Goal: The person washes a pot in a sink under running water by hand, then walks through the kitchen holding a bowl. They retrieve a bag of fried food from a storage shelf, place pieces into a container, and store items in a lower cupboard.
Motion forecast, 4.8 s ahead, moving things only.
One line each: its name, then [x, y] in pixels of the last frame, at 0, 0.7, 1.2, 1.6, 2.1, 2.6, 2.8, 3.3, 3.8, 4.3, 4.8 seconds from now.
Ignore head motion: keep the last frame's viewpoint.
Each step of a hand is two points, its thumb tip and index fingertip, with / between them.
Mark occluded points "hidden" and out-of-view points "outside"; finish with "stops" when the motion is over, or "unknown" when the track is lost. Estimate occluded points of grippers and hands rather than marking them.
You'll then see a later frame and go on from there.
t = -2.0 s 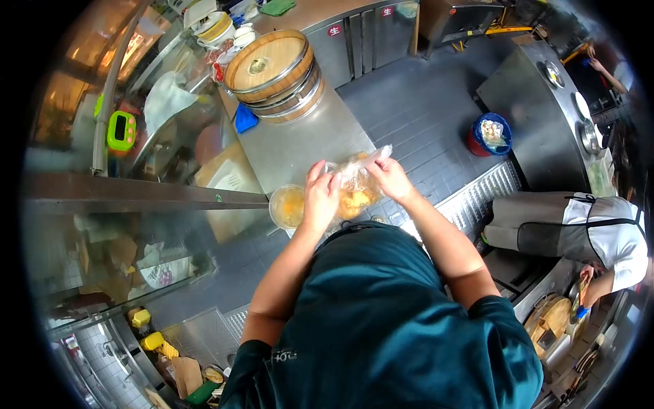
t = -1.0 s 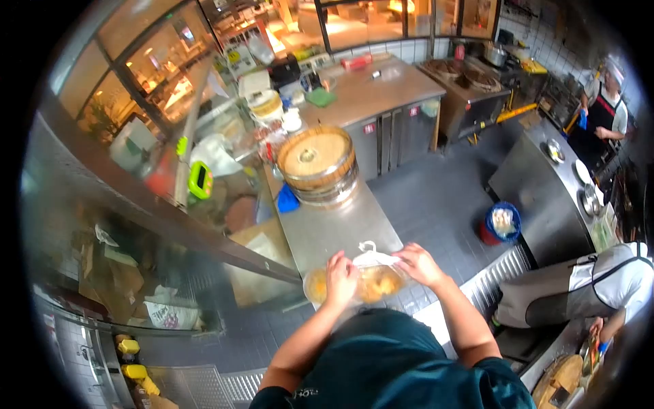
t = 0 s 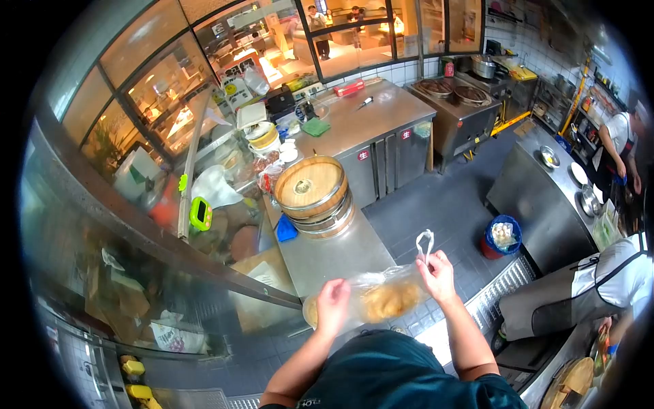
clear plastic bag of fried food: [386, 297] [375, 301] [375, 294] [374, 290] [379, 291] [377, 290] [376, 291] [372, 293] [372, 294] [381, 290] [343, 245]
golden piece of fried food: hidden hidden hidden hidden hidden hidden hidden [372, 285] [379, 278] [381, 248] [339, 285]
left hand: [347, 287]/[346, 283] [306, 288]/[304, 289] [319, 287]/[313, 281] [315, 290]/[314, 279] [336, 290]/[337, 275] [334, 289]/[339, 278] [327, 287]/[332, 279] [322, 279]/[329, 274] [323, 265]/[329, 263] [324, 243]/[327, 242] [289, 212]/[291, 209]
right hand: [420, 265]/[421, 259] [436, 246]/[430, 255] [410, 263]/[411, 264] [424, 259]/[419, 251] [375, 296]/[376, 291] [374, 294]/[364, 286] [372, 291]/[366, 285] [370, 286]/[370, 277] [383, 272]/[381, 260] [393, 251]/[395, 239] [353, 294]/[352, 276]

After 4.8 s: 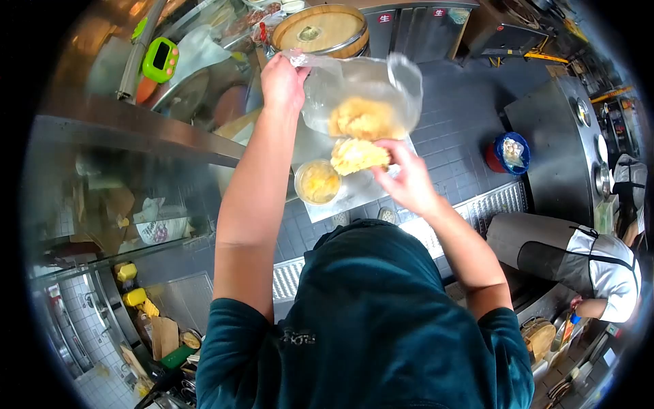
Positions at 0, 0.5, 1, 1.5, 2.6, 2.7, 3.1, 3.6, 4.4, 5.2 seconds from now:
clear plastic bag of fried food: [363, 103] [338, 94] [337, 95] [338, 95] [335, 97] [335, 97] [336, 97] [344, 94] [355, 110] [428, 147]
golden piece of fried food: [358, 155] [307, 174] hidden hidden [315, 177] [316, 178] [313, 180] [320, 185] stops
left hand: [293, 53]/[297, 49] [274, 67]/[281, 62] [278, 72]/[284, 68] [278, 75]/[285, 70] [275, 76]/[281, 73] [277, 77]/[283, 73] [277, 79]/[283, 74] [279, 80]/[287, 74] [386, 94]/[392, 93] [382, 151]/[409, 132]
right hand: [374, 170]/[376, 146] [323, 177]/[315, 170] [313, 180]/[303, 169] [309, 177]/[305, 169] [320, 186]/[310, 177] [322, 186]/[313, 177] [319, 185]/[315, 172] [322, 174]/[314, 164] [338, 122]/[346, 96] [455, 101]/[443, 96]

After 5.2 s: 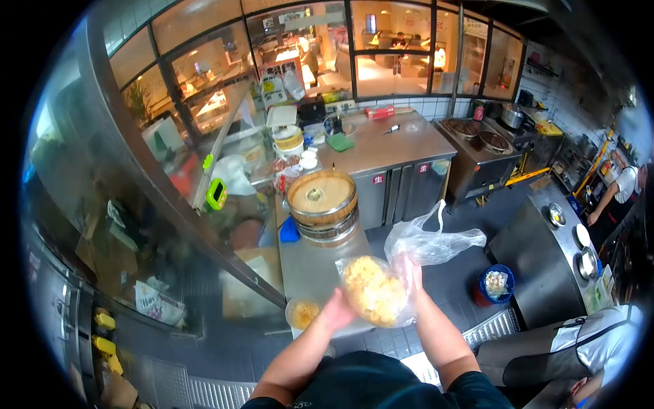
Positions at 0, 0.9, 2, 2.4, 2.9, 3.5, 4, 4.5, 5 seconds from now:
clear plastic bag of fried food: [378, 286] [376, 304] [366, 359] [428, 327] [483, 319] [505, 216] [515, 171] [519, 140] [529, 129]
left hand: [339, 287]/[364, 276] [337, 326]/[317, 291] [334, 380]/[325, 324] [417, 340]/[418, 319] [485, 327]/[501, 331] [497, 222]/[501, 184] [510, 161]/[509, 157] [515, 143]/[512, 144] [524, 129]/[524, 129]
right hand: [403, 252]/[396, 249] [401, 258]/[395, 255] [380, 342]/[382, 329] [453, 320]/[448, 311] [481, 310]/[475, 309] [503, 210]/[497, 204] [525, 178]/[516, 177] [525, 139]/[522, 141] [532, 126]/[534, 130]

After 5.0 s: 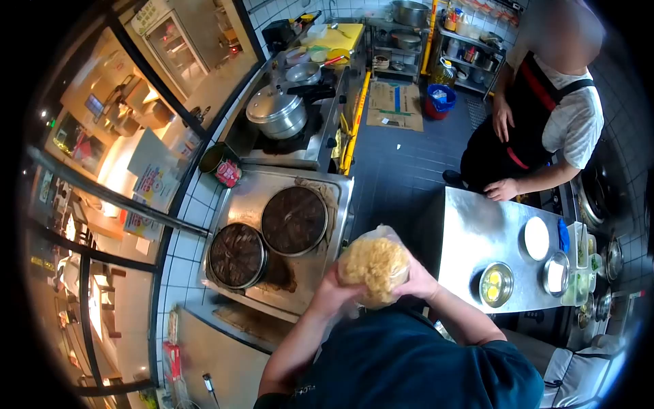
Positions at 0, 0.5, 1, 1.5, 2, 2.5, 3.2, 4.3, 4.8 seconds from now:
clear plastic bag of fried food: [374, 268] [397, 133] [422, 71] [399, 44] [391, 56] [407, 68] [391, 86] [330, 45] hidden
left hand: [363, 289]/[355, 258] [388, 144]/[381, 141] [415, 74]/[410, 75] [394, 43]/[392, 46] [390, 53]/[386, 57] [403, 63]/[401, 70] [388, 78]/[387, 82] [332, 40]/[327, 42] [335, 39]/[328, 41]
right hand: [391, 294]/[385, 239] [403, 137]/[409, 126] [439, 69]/[440, 75] [433, 52]/[441, 59] [434, 55]/[439, 59] [412, 65]/[412, 72] [404, 88]/[398, 92] [398, 71]/[392, 74] [396, 73]/[392, 76]

